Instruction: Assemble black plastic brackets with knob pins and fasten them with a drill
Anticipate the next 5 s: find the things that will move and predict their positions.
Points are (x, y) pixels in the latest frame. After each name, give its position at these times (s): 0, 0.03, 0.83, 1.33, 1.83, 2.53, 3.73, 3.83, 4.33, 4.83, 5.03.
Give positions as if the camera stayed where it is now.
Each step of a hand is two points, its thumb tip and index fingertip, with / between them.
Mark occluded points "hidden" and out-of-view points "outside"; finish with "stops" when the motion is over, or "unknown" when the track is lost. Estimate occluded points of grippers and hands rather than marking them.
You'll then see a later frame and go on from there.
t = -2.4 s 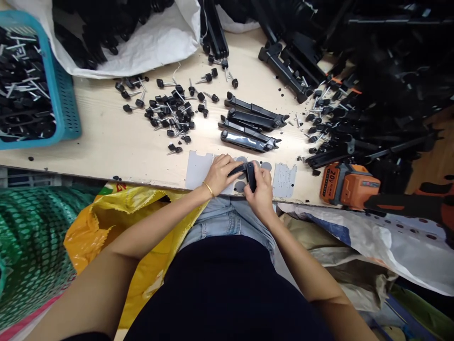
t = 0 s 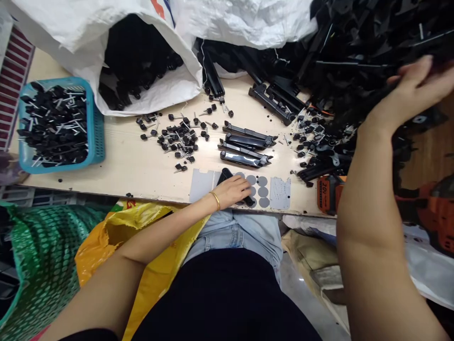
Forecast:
black plastic channel housing: (240, 190) (241, 189) (237, 197) (242, 207) (236, 209) (237, 211) (231, 217) (229, 221) (232, 217) stops
short black ball-ended arm: (223, 176) (224, 175) (239, 227) (245, 247) (237, 243) (240, 248) (240, 255) (240, 249) (249, 255) stops
black forked bracket arm: hidden hidden (297, 182) (272, 179) (265, 183) (258, 187) (272, 188) (271, 188) (262, 190) stops
left hand: (246, 194)/(249, 192) (246, 193)/(249, 192) (252, 196)/(248, 193) (247, 210)/(245, 200) (239, 210)/(240, 201) (235, 213)/(237, 203) (240, 220)/(241, 211) (238, 221)/(239, 210) (237, 225)/(240, 208) (231, 224)/(236, 206) (231, 226)/(235, 207)
right hand: (393, 66)/(392, 63) (393, 66)/(392, 63) (288, 171)/(281, 181) (260, 178)/(254, 188) (257, 181)/(251, 193) (250, 182)/(244, 200) (266, 182)/(260, 200) (264, 183)/(259, 201) (251, 187)/(247, 198) (249, 186)/(240, 197) (248, 187)/(237, 201)

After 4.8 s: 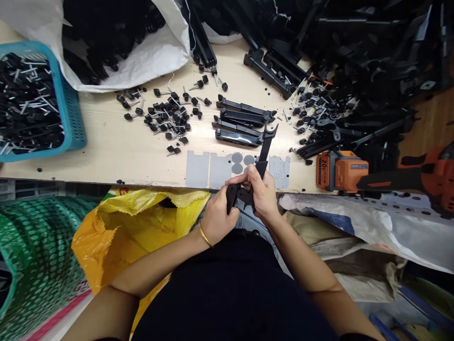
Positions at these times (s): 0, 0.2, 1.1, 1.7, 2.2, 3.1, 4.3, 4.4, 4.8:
black plastic channel housing: (231, 197) (232, 198) (245, 201) (245, 187) (247, 170) (244, 161) (242, 163) stops
short black ball-ended arm: (245, 233) (248, 233) (256, 228) (241, 220) (235, 201) (225, 173) stops
black forked bracket arm: (262, 161) (261, 162) (255, 154) (280, 166) (277, 174) (278, 169) stops
left hand: (231, 205)/(235, 186) (230, 207)/(234, 188) (244, 214)/(245, 195) (241, 198)/(250, 185) (241, 172)/(243, 165) (228, 143)/(238, 139) (224, 154)/(222, 153) (223, 155)/(221, 154) (219, 152)/(217, 152)
right hand: (249, 162)/(240, 176) (248, 163)/(236, 180) (250, 151)/(251, 172) (278, 158)/(266, 174) (251, 178)/(252, 163) (296, 98)/(295, 99) (263, 165)/(263, 165) stops

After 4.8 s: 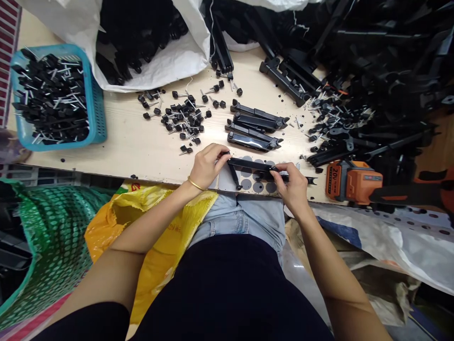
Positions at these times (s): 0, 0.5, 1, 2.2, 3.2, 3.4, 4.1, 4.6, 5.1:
black plastic channel housing: (250, 166) (252, 165) (246, 168) (259, 171) (264, 205) (263, 204) (252, 216) (246, 217) (250, 211)
short black ball-ended arm: (234, 176) (234, 176) (235, 170) (242, 201) (268, 239) (269, 237) (255, 244) (250, 245) (259, 240)
black forked bracket arm: (286, 177) (287, 180) (282, 178) (304, 169) (308, 180) (310, 183) (305, 192) (282, 180) (281, 167)
left hand: (232, 155)/(230, 155) (235, 164)/(231, 160) (239, 180)/(222, 158) (251, 177)/(252, 172) (266, 215)/(263, 218) (265, 214)/(263, 217) (255, 201)/(265, 206) (253, 200)/(259, 200) (255, 190)/(264, 193)
right hand: (273, 172)/(274, 171) (276, 173)/(274, 168) (244, 167)/(229, 155) (315, 182)/(331, 167) (286, 179)/(285, 193) (289, 178)/(286, 193) (281, 187)/(269, 200) (262, 182)/(259, 198) (264, 170)/(264, 187)

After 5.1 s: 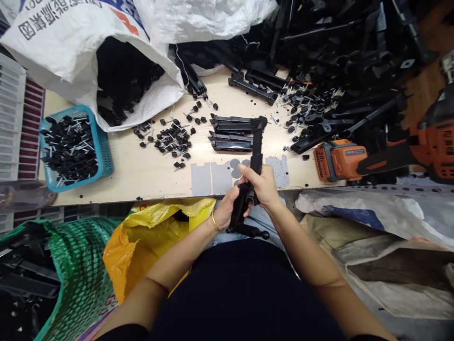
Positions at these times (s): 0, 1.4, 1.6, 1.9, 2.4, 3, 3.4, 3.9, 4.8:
black plastic channel housing: (239, 206) (220, 219) (237, 201) (230, 154) (236, 140) (229, 138) stops
short black ball-ended arm: (253, 231) (203, 229) (223, 206) hidden hidden hidden hidden hidden hidden
black forked bracket arm: (256, 159) (237, 218) (261, 197) (228, 147) (236, 135) (231, 131) stops
folded black plastic bracket: (233, 142) (233, 142) (233, 142) (233, 136) (228, 121) stops
folded black plastic bracket: (234, 124) (234, 124) (234, 124) (236, 121) (232, 104) stops
black plastic channel housing: hidden hidden hidden hidden hidden (283, 61) (256, 144) (248, 167) (242, 167)
short black ball-ended arm: hidden hidden hidden hidden hidden hidden (137, 96) (223, 168) (232, 166)
left hand: (236, 184)/(251, 187) (219, 249)/(229, 200) (247, 211)/(242, 172) (248, 166)/(252, 151) (249, 144)/(252, 124) (143, 94)/(133, 79) (148, 102)/(138, 96) (226, 171)/(221, 162) (234, 167)/(232, 165)
right hand: (240, 165)/(245, 181) (240, 208)/(223, 205) (234, 177)/(226, 174) (244, 126)/(243, 115) (240, 102)/(235, 97) (282, 75)/(284, 75) (260, 153)/(264, 152) (249, 174)/(250, 164) (240, 171)/(238, 159)

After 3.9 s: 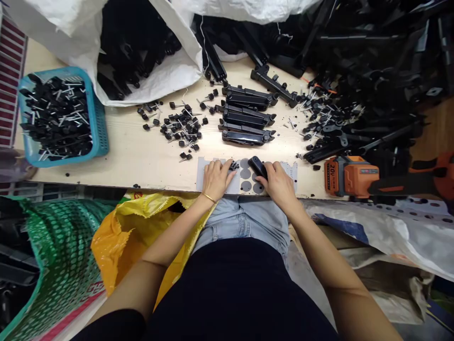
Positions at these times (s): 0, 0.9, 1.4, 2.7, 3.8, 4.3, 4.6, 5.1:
black plastic channel housing: (258, 169) (253, 168) (254, 169) (255, 166) (256, 172) (259, 158) (247, 170) (254, 184)
short black ball-ended arm: (232, 167) (241, 165) (242, 165) (248, 165) (241, 158) (245, 189) (240, 208) (260, 226)
black forked bracket arm: hidden hidden hidden hidden hidden (398, 128) (302, 170) (289, 157)
left hand: (235, 170)/(230, 159) (243, 167)/(241, 164) (246, 165)/(245, 163) (246, 162)/(247, 157) (247, 173)/(261, 167) (253, 161)/(254, 156) (252, 175)/(248, 168) (260, 190)/(256, 186)
right hand: (258, 176)/(260, 167) (250, 173)/(248, 160) (252, 174)/(248, 162) (255, 170)/(251, 157) (336, 141)/(341, 132) (378, 133)/(391, 120) (295, 187)/(300, 180) (272, 163)/(264, 170)

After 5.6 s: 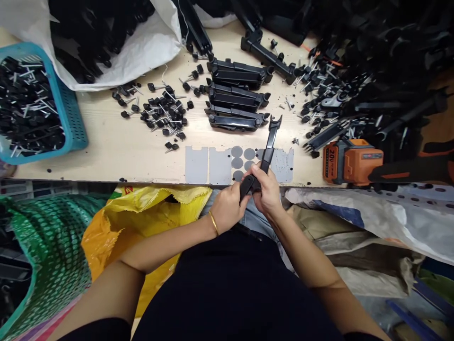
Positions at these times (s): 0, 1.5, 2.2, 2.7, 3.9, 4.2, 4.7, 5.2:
black plastic channel housing: (245, 188) (243, 152) (235, 149) (233, 149) (230, 151) (234, 150) (236, 150) (240, 148)
black forked bracket arm: (267, 156) (278, 151) (278, 151) (273, 153) (271, 159) (268, 157) (268, 159) (272, 158)
black knob pin: hidden hidden (267, 145) (258, 149) hidden hidden hidden hidden
black knob pin: hidden hidden (191, 127) (204, 141) (210, 147) hidden hidden hidden
left hand: (246, 195)/(244, 190) (246, 157)/(251, 146) (196, 129)/(188, 122) (208, 143)/(205, 136) (216, 170)/(199, 142) (221, 167)/(210, 147) (220, 165)/(207, 145) (212, 177)/(232, 146)
right hand: (253, 162)/(254, 173) (303, 114)/(299, 111) (271, 140)/(272, 140) (256, 151)/(254, 148) (241, 165)/(236, 140) (230, 153)/(210, 138) (230, 155)/(212, 141) (262, 166)/(265, 151)

